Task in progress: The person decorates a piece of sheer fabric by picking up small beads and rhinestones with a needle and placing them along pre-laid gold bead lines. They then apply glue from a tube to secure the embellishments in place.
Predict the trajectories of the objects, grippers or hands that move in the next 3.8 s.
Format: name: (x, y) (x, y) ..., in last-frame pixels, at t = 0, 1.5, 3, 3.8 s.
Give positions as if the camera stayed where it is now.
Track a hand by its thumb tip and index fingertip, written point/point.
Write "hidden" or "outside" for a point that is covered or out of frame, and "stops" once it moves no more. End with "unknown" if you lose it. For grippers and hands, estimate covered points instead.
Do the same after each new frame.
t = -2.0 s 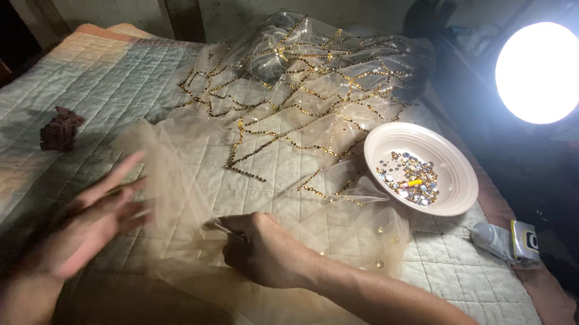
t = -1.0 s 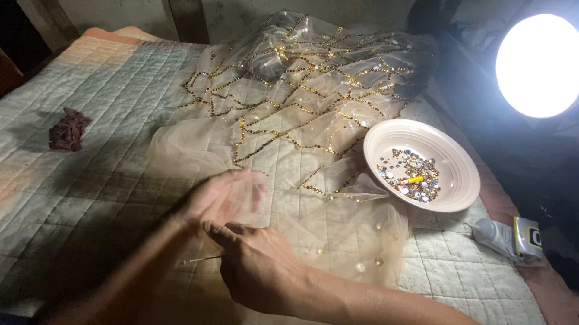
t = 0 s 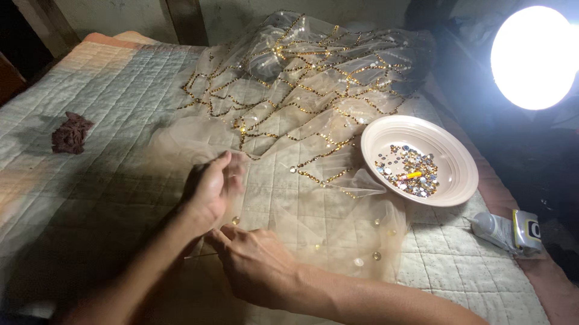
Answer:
thin needle-like picker stick: (214, 254) (247, 227) hidden (269, 238)
left hand: (229, 153)/(241, 158) (205, 135)/(214, 136) (229, 160)/(223, 118) (254, 168)/(216, 112)
right hand: (232, 267)/(212, 235) (249, 245)/(258, 225) (263, 224)/(274, 196) (278, 249)/(266, 243)

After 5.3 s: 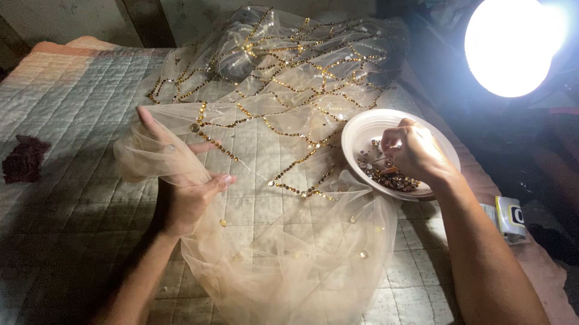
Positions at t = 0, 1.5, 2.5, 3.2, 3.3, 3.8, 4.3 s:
thin needle-like picker stick: (385, 158) (356, 132) (281, 170) (382, 137) (382, 137) (338, 152) (282, 172)
left hand: (224, 179)/(142, 116) (225, 175)/(208, 140) (223, 175)/(204, 140) (221, 177)/(199, 138) (220, 177)/(200, 139) (223, 174)/(211, 144) (225, 174)/(211, 142)
right hand: (389, 155)/(382, 150) (352, 138)/(342, 138) (277, 166)/(276, 168) (382, 132)/(380, 136) (381, 133)/(380, 138) (330, 155)/(315, 160) (285, 176)/(275, 172)

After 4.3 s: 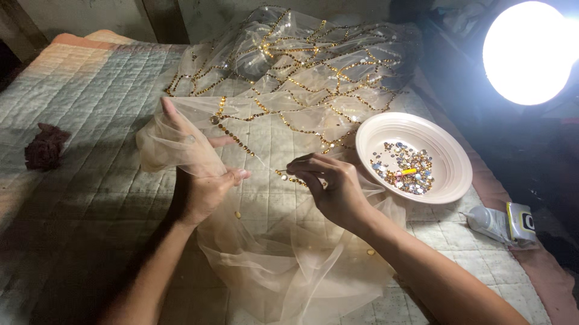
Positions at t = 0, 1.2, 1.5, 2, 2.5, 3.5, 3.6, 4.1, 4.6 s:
thin needle-like picker stick: (297, 170) (398, 140) (387, 149) (384, 130) (295, 159) (293, 159) (293, 158) (289, 162) (282, 169)
left hand: (240, 169)/(227, 138) (238, 171)/(212, 129) (239, 174)/(162, 109) (238, 170)/(212, 130) (242, 172)/(221, 137) (245, 174)/(205, 123) (245, 173)/(211, 126) (235, 170)/(221, 139) (234, 170)/(205, 132)
right hand: (300, 173)/(290, 169) (399, 137)/(393, 141) (396, 140)/(389, 142) (384, 130)/(372, 128) (302, 159)/(293, 158) (298, 156)/(293, 157) (299, 156)/(292, 157) (292, 163)/(284, 161) (287, 175)/(282, 173)

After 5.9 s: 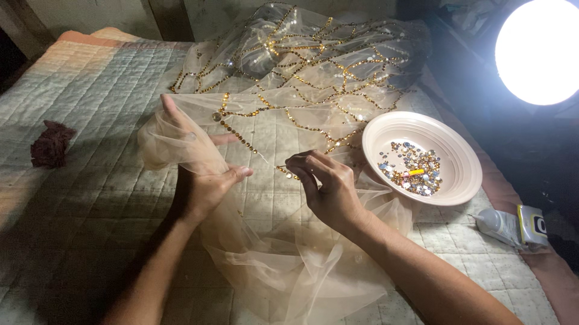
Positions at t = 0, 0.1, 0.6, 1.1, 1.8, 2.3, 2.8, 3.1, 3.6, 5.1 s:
thin needle-like picker stick: (297, 165) (297, 166) (357, 143) (413, 122) (408, 138) (303, 163) (299, 158) (297, 160) (306, 157) hidden
left hand: (242, 168)/(223, 133) (242, 170)/(223, 135) (240, 169)/(219, 132) (241, 169)/(216, 127) (243, 169)/(219, 128) (240, 158)/(224, 130) (228, 145)/(159, 120) (224, 146)/(166, 119) (220, 142)/(189, 117) (236, 164)/(176, 108)
right hand: (299, 168)/(290, 163) (297, 169)/(289, 165) (303, 186)/(281, 180) (409, 122)/(399, 123) (410, 132)/(405, 136) (316, 167)/(303, 163) (304, 162)/(296, 156) (302, 163)/(292, 158) (304, 160)/(299, 155) (351, 151)/(345, 144)

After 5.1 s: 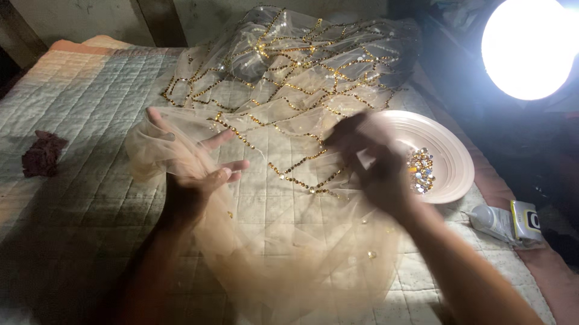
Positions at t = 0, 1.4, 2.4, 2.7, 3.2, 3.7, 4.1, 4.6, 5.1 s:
thin needle-like picker stick: hidden (291, 159) (413, 114) (409, 132) (407, 134) (350, 145) (289, 158) (276, 159) (428, 95)
left hand: (227, 167)/(165, 113) (221, 169)/(200, 122) (221, 172)/(190, 117) (222, 171)/(199, 118) (223, 171)/(200, 118) (223, 170)/(186, 113) (220, 169)/(188, 116) (222, 170)/(172, 112) (218, 170)/(162, 114)
right hand: (341, 151)/(334, 145) (298, 161)/(289, 156) (406, 111)/(399, 116) (410, 123)/(406, 126) (411, 124)/(408, 125) (361, 129)/(346, 132) (297, 162)/(285, 157) (279, 162)/(271, 157) (419, 100)/(416, 116)

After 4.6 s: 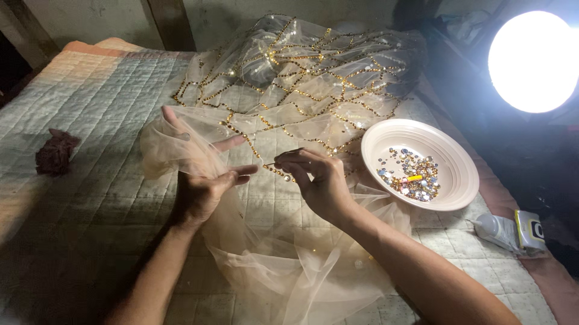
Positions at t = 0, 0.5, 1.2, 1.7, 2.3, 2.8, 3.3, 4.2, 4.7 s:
thin needle-like picker stick: (285, 162) (434, 104) (438, 124) (416, 139) (297, 157) (294, 159) (294, 160) (371, 129) (425, 146)
left hand: (231, 172)/(185, 115) (227, 172)/(175, 116) (230, 172)/(171, 113) (232, 172)/(186, 111) (233, 171)/(172, 118) (234, 171)/(173, 116) (232, 170)/(172, 116) (234, 172)/(202, 118) (231, 177)/(217, 124)
right hand: (288, 165)/(280, 160) (425, 108)/(421, 124) (430, 121)/(421, 132) (416, 132)/(411, 140) (307, 155)/(297, 154) (297, 159)/(288, 157) (298, 159)/(293, 157) (376, 126)/(364, 133) (428, 137)/(423, 141)

